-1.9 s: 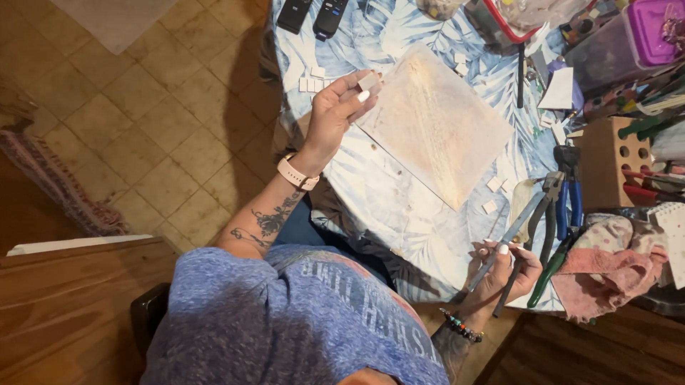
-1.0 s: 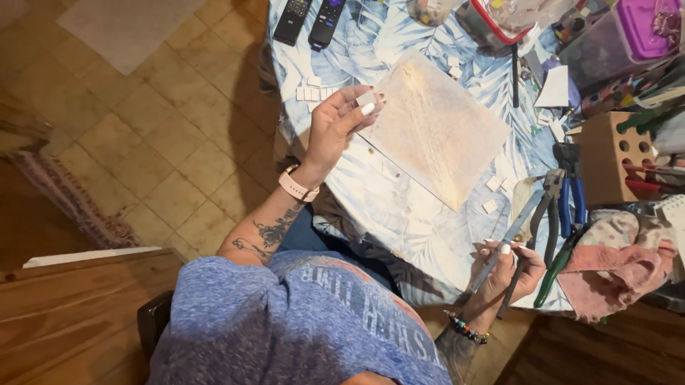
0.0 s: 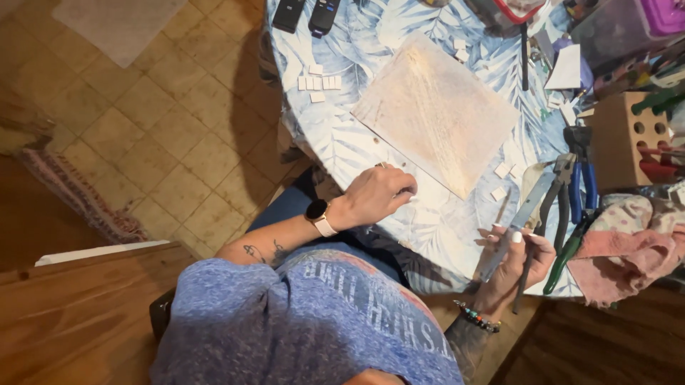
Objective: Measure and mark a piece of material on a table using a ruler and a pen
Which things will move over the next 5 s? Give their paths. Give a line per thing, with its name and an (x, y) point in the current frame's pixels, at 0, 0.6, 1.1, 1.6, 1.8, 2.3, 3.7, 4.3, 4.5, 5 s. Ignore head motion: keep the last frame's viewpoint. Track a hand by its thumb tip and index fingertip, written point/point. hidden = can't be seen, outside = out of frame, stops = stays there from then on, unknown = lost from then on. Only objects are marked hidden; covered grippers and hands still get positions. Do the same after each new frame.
blue metal ruler: (518, 222) (501, 217) (425, 207) (423, 199) (422, 200) (469, 214) (423, 199) (424, 201) (424, 201) (430, 202)
black pen: (523, 278) (512, 269) (459, 234) (456, 231) (456, 234) (495, 246) (455, 230) (456, 232) (456, 232) (475, 229)
left hand: (410, 198)/(412, 192) (398, 182)/(407, 174) (384, 206)/(391, 205) (394, 212)/(398, 210) (396, 212)/(399, 209) (398, 200)/(415, 180) (393, 210)/(399, 210) (391, 211)/(401, 211) (391, 211)/(401, 211) (395, 218)/(400, 209)
right hand: (514, 232)/(530, 238) (494, 235)/(512, 244) (433, 215)/(445, 215) (434, 211)/(443, 216) (433, 214)/(443, 219) (472, 228)/(486, 225) (431, 211)/(437, 217) (432, 212)/(438, 218) (431, 211)/(438, 218) (460, 214)/(465, 199)

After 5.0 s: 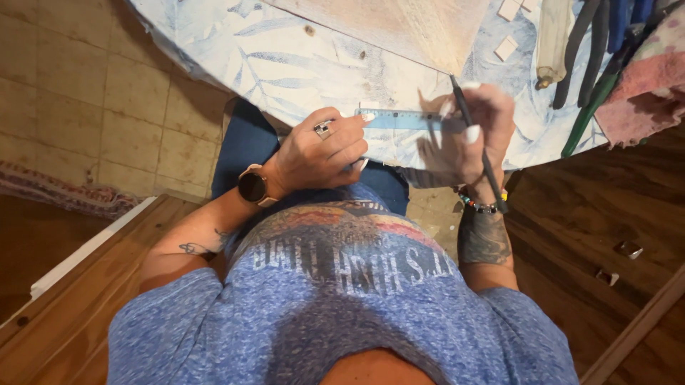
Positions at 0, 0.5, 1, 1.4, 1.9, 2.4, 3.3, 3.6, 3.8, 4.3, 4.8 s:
blue metal ruler: (409, 121) (413, 123) (414, 123) (414, 123) (415, 124) (415, 122) (506, 113) (534, 102) (526, 94) (439, 120) (384, 111)
black pen: (477, 143) (462, 114) (453, 119) (453, 118) (452, 121) (453, 128) (537, 164) (563, 171) (541, 168) (476, 142) (431, 138)
left hand: (366, 160)/(369, 144) (368, 160)/(372, 142) (369, 159)/(372, 141) (369, 158)/(373, 141) (369, 156)/(374, 140) (369, 157)/(375, 137) (357, 130)/(394, 107) (351, 116)/(391, 102) (352, 120)/(393, 82) (354, 123)/(357, 91) (363, 130)/(364, 130)
right hand: (454, 129)/(458, 97) (395, 109)/(394, 108) (393, 109)/(390, 108) (392, 111)/(390, 109) (395, 113)/(392, 110) (448, 137)/(453, 113) (523, 135)/(564, 135) (572, 117)/(552, 116) (537, 108)/(534, 96) (440, 133)/(452, 111) (391, 131)/(415, 125)

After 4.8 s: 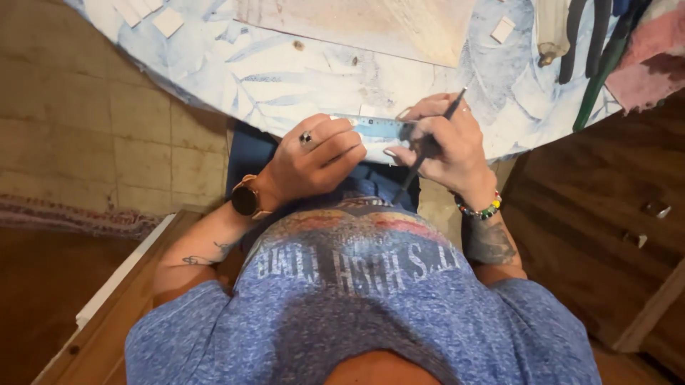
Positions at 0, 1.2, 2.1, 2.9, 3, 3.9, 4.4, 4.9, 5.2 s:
blue metal ruler: (380, 128) (371, 121) (371, 121) (367, 123) (366, 123) (368, 124) (378, 131) (592, 122) (623, 133)
black pen: (429, 148) (420, 142) (419, 141) (440, 120) (436, 120) (448, 120) (417, 146) (600, 176) (623, 185)
small white square tile: (350, 110) (350, 110) (350, 110) (350, 110) (350, 110) (350, 110) (350, 110) (375, 122) (408, 96)
left hand: (361, 153)/(363, 150) (353, 153)/(373, 139) (356, 154)/(372, 137) (351, 161)/(363, 142) (351, 161)/(363, 143) (352, 158)/(364, 141) (341, 159)/(344, 136) (383, 144)/(372, 124) (453, 128)/(449, 102)
right hand: (389, 146)/(413, 136) (385, 132)/(414, 137) (385, 132)/(412, 136) (379, 116)/(380, 108) (380, 114)/(380, 109) (386, 111)/(387, 110) (387, 141)/(405, 127) (585, 151)/(625, 148) (608, 165)/(644, 166)

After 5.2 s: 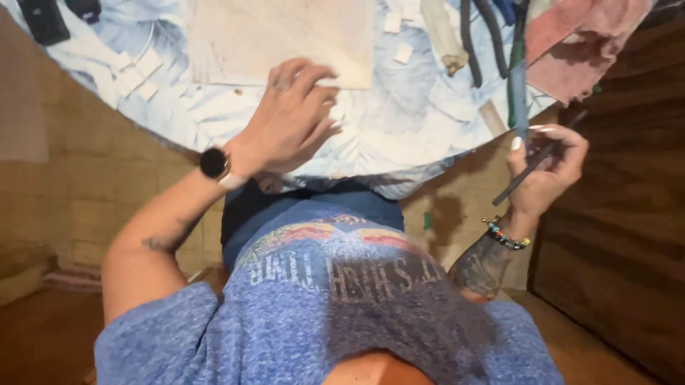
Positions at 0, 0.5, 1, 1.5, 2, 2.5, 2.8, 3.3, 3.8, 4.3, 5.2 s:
blue metal ruler: (519, 109) (529, 132) (526, 111) (430, 61) (433, 56) (424, 55) (418, 54) (414, 62) (411, 76) stops
black pen: (539, 158) (540, 176) (515, 142) (446, 113) (452, 111) (447, 113) (441, 118) (434, 121) (448, 128) (446, 129) (451, 124)
small white square tile: (323, 114) (362, 75) (403, 33) stops
small white square tile: hidden hidden hidden hidden outside (191, 18) (218, 99) (192, 89) (119, 52) (121, 52) (273, 127)
left hand: (338, 122)/(330, 102) (410, 26)/(420, 3) outside outside outside (202, 32)/(194, 6) (222, 104)/(217, 78) (185, 97)/(188, 66) (95, 93)/(114, 40) (54, 101)/(118, 36) (277, 139)/(278, 110)
right hand: (521, 142)/(549, 135) (525, 155)/(554, 151) (489, 124)/(503, 101) (424, 89)/(441, 84) (429, 88)/(446, 83) (420, 91)/(440, 85) (411, 86)/(434, 82) (420, 84)/(432, 80) (449, 75)/(426, 70) (446, 76)/(423, 74) (450, 76)/(432, 77)

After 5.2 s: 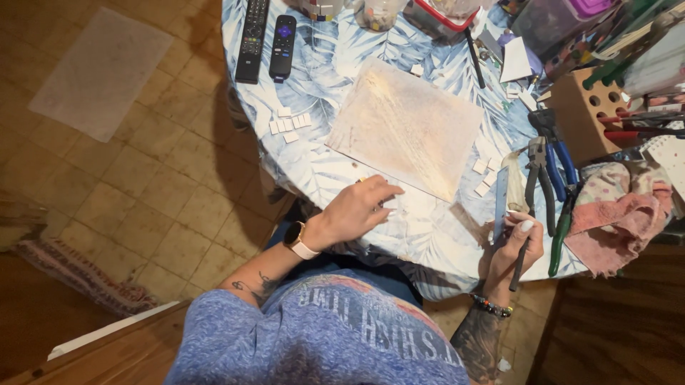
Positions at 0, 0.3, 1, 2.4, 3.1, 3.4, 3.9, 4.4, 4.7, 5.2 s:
blue metal ruler: (500, 205) (499, 205) (498, 205) (496, 206) (410, 222) (406, 217) (406, 216) (414, 213) stops
black pen: (521, 255) (519, 256) (519, 254) (515, 254) (459, 237) (453, 233) (454, 230) (465, 217) (450, 233) (448, 223)
left hand: (386, 212)/(400, 192) (388, 215)/(393, 207) (384, 214)/(393, 204) (382, 214)/(393, 202) (389, 245)/(402, 239) (388, 237)/(402, 232) (387, 237)/(402, 229) (389, 233)/(403, 226) stops
right hand: (532, 220)/(513, 215) (526, 218)/(508, 214) (526, 218)/(510, 215) (516, 215)/(509, 213) (431, 225)/(438, 223) (428, 222)/(434, 221) (427, 220)/(435, 218) (444, 219)/(443, 211) (423, 206)/(426, 201) (410, 206)/(411, 214)

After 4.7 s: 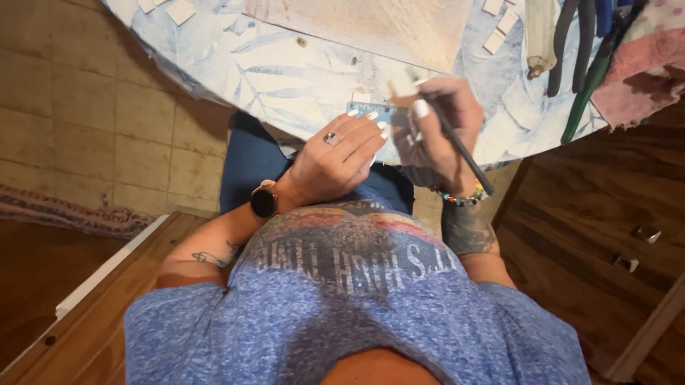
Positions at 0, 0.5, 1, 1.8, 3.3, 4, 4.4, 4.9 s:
blue metal ruler: (398, 117) (404, 119) (405, 118) (406, 117) (365, 108) (371, 89) (357, 82) (351, 80)
black pen: (454, 137) (449, 117) (442, 116) (442, 117) (411, 110) (451, 56) (462, 84) (435, 81)
left hand: (372, 152)/(386, 136) (375, 152)/(382, 136) (375, 153)/(383, 135) (375, 154)/(383, 137) (333, 113)/(348, 108) (320, 95)/(329, 102) (308, 91)/(320, 96) (306, 97)/(318, 94)
right hand: (414, 102)/(418, 89) (394, 100)/(397, 109) (389, 99)/(395, 111) (390, 100)/(394, 109) (375, 118)/(399, 118) (445, 68)/(430, 57) (432, 69)/(439, 63) (394, 76)/(403, 75)

